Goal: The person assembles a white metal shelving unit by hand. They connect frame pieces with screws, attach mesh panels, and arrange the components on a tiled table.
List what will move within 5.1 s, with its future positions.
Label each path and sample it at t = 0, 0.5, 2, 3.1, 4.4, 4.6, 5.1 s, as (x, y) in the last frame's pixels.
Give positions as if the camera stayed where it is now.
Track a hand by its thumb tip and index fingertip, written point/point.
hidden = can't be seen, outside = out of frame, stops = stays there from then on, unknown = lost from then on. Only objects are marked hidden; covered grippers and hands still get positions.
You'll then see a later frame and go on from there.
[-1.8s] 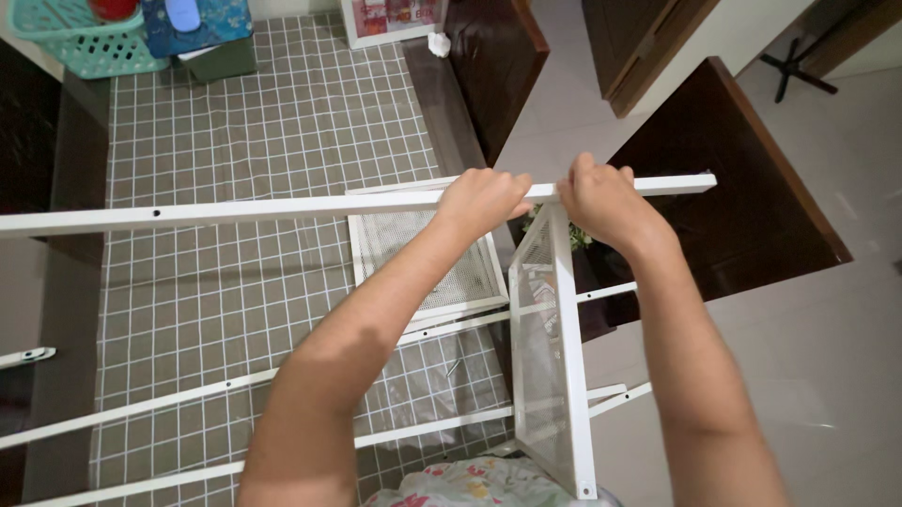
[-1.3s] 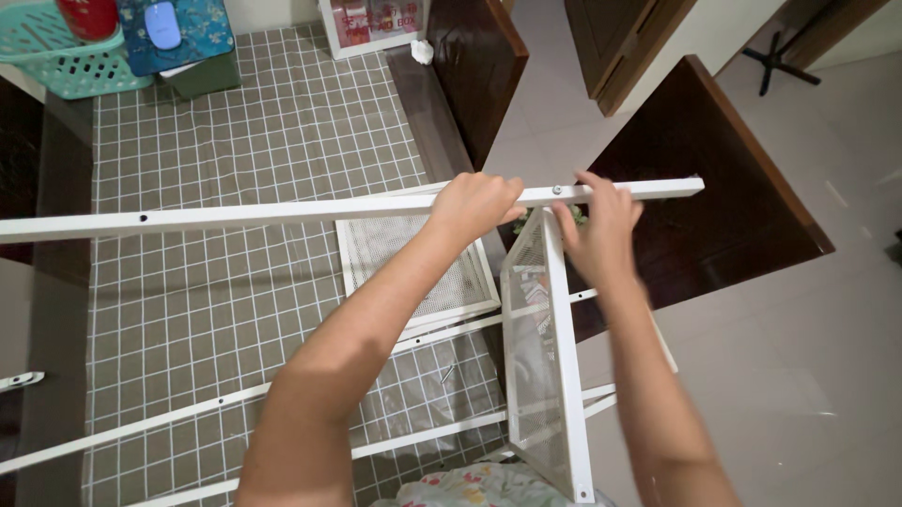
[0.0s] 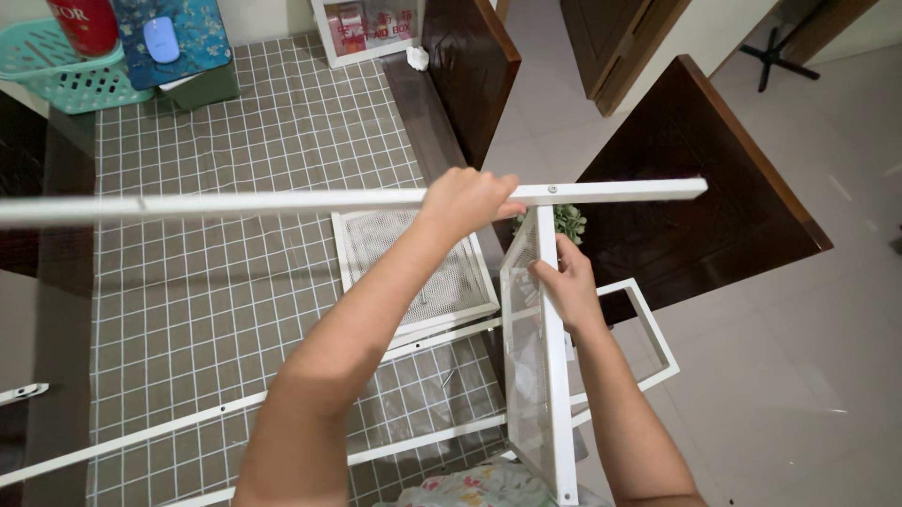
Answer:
right hand: (534, 265)/(531, 244) (535, 255)/(566, 234) (569, 185)/(547, 167) (555, 188)/(554, 183) (534, 158)/(535, 139) (520, 161)/(523, 145) (583, 190)/(580, 185)

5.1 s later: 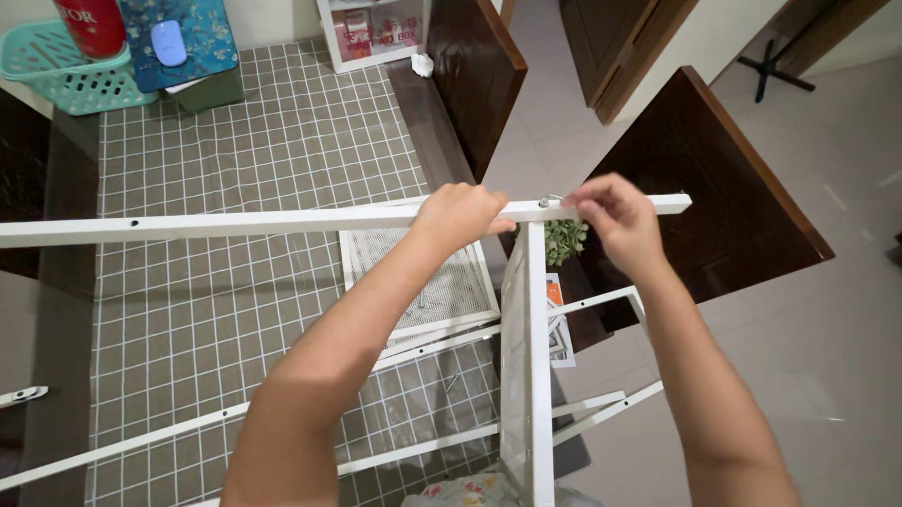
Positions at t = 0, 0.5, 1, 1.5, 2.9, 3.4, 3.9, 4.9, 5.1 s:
straight white metal bar: (345, 218) (340, 215) (344, 218) (340, 222) (306, 229) (299, 262) (263, 340) (288, 437) (291, 443)
large white mesh panel: (526, 359) (526, 359) (526, 359) (526, 359) (510, 364) (519, 359) (511, 342) (578, 339) (555, 334)
silver screw: (543, 203) (543, 202) (543, 201) (540, 202) hidden (542, 319) (553, 293) (735, 202) (707, 203)
left hand: (514, 229)/(487, 213) (510, 231)/(488, 212) (512, 229)/(486, 212) (511, 230)/(484, 214) (501, 232)/(476, 214) (474, 223)/(446, 209) (417, 247)/(398, 237) (478, 384)/(462, 377) (477, 388)/(464, 382)
right hand: (580, 201)/(577, 196) (516, 177)/(511, 168) (589, 193)/(594, 179) (554, 153)/(557, 135) (515, 315)/(510, 311) (553, 315)/(551, 307) (569, 294)/(567, 280) (759, 221)/(708, 233) (741, 218)/(689, 223)

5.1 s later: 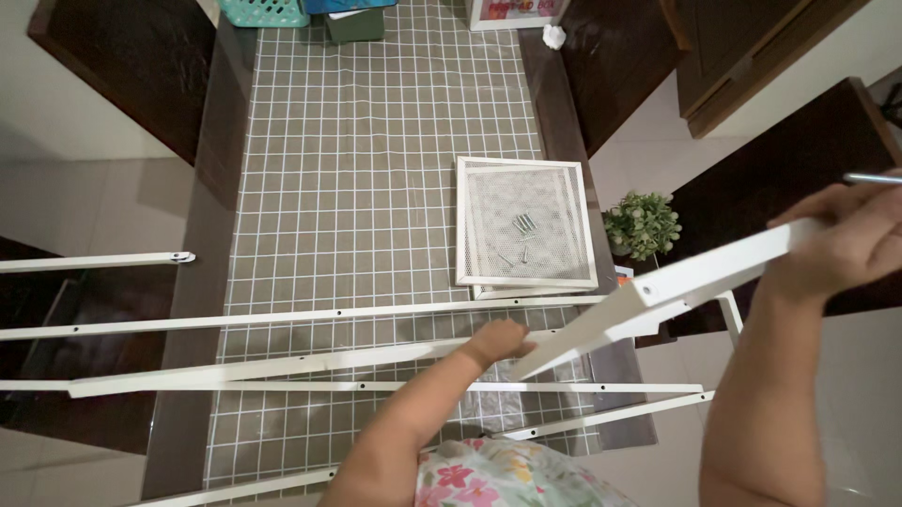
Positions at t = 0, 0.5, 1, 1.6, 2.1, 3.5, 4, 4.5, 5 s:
large white mesh panel: (655, 296) (651, 292) (639, 276) (589, 276) (413, 205) (364, 228) (368, 226) (361, 202) (361, 202)
silver screw: (871, 179) (865, 183) (817, 205) (751, 235) hidden hidden hidden (381, 228) (381, 228)
silver screw: (515, 327) (515, 327) (515, 327) (515, 327) (515, 327) (515, 327) (515, 327) (515, 327) (506, 308)
left hand: (534, 348)/(520, 340) (509, 358)/(511, 350) (508, 369)/(503, 353) (396, 313)/(462, 306) (332, 236)/(309, 220) (277, 188)/(276, 178) (301, 191)/(277, 172) (346, 230)/(348, 222) (367, 262)/(375, 250)
right hand: outside/(842, 199) (896, 200)/(827, 210) (859, 193)/(788, 192) (747, 247)/(743, 222) (631, 233)/(623, 242) (516, 248)/(530, 243) (369, 232)/(371, 228) (414, 225)/(416, 220) (507, 312)/(522, 313)

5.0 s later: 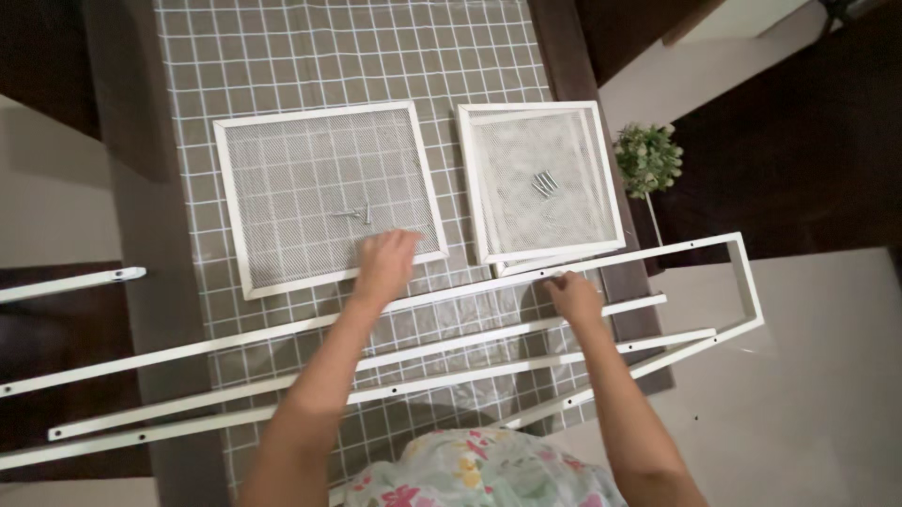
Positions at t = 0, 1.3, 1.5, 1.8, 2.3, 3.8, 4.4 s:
medium white mesh panel: (540, 182) (540, 182) (540, 182) (575, 167) (581, 128) (519, 0) (519, 0)
small white mesh panel: hidden hidden hidden hidden (585, 176) (566, 140) (574, 132)
silver screw: (550, 283) (417, 202) (396, 179) stops
left hand: (411, 252)/(419, 238) (397, 225)/(403, 211) (454, 215)/(463, 197) (529, 194)/(501, 180) (523, 159)/(505, 144) (512, 91)/(479, 77) (530, 153)/(502, 134)
right hand: (547, 285)/(560, 284) (427, 201)/(429, 192) (550, 187)/(542, 174) (636, 185)/(642, 195) (644, 150)/(647, 159) (613, 96)/(619, 94) (626, 140)/(629, 135)

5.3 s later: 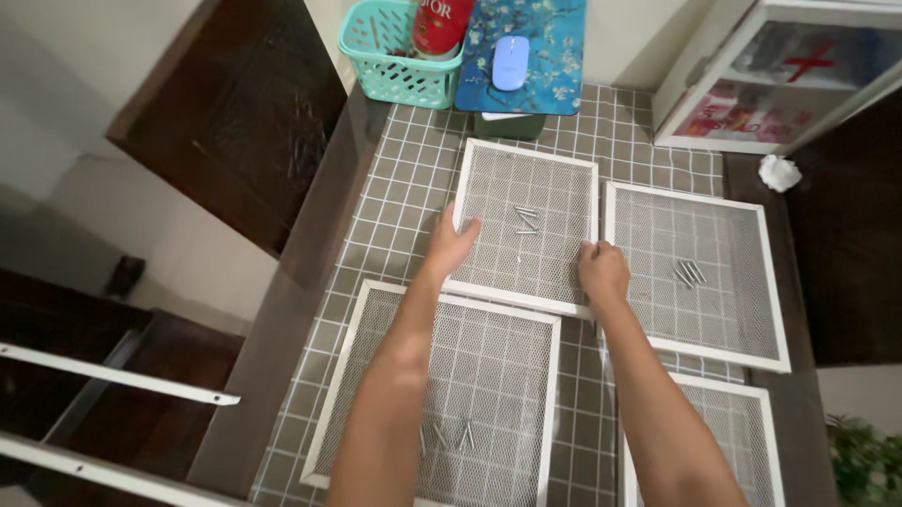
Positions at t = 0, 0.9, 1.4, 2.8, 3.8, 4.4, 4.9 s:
small white mesh panel: (526, 225) (492, 240) stops
white J-shaped metal frame: outside outside outside outside (435, 487) (376, 453) (414, 467)
left hand: (479, 219)/(452, 200) (461, 393)/(439, 343) outside outside outside outside outside
right hand: (587, 242)/(595, 252) (548, 400)/(549, 385) outside outside outside outside outside

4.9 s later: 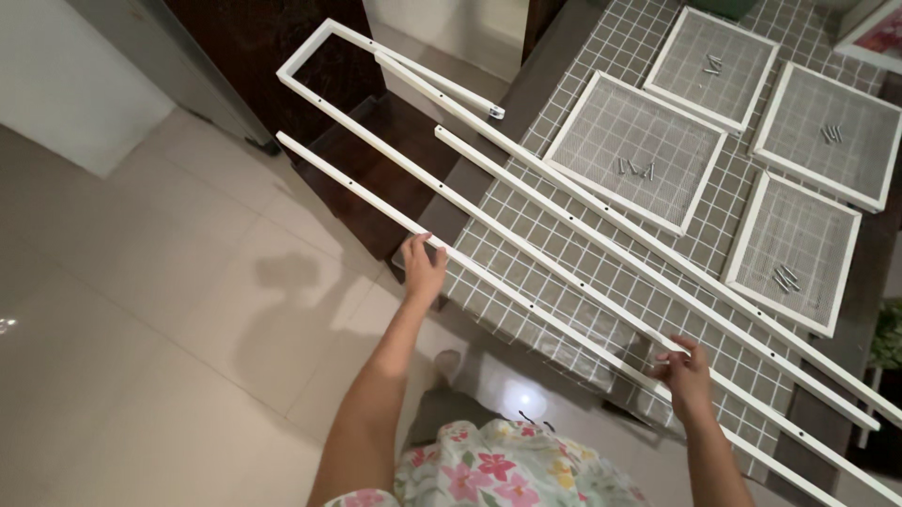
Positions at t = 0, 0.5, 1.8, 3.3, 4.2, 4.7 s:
white J-shaped metal frame: (606, 210) (606, 210) (611, 224) (623, 235) (623, 235) (602, 182)
white J-shaped metal frame: (451, 193) (455, 195) (417, 201) (410, 190) (435, 156) (435, 156)
straight white metal bar: (402, 221) (421, 209) (421, 209) (335, 186) (405, 193) (380, 183)
left hand: (443, 249)/(427, 231) (430, 192)/(410, 179) (475, 215)/(482, 184) (453, 194)/(452, 184) (475, 278)/(469, 263) (467, 274)/(463, 255)
right hand: (671, 352)/(673, 335) (628, 310)/(643, 294) (648, 270)/(643, 256) (442, 314)/(437, 329) (543, 295)/(541, 297) (559, 318)/(561, 309)

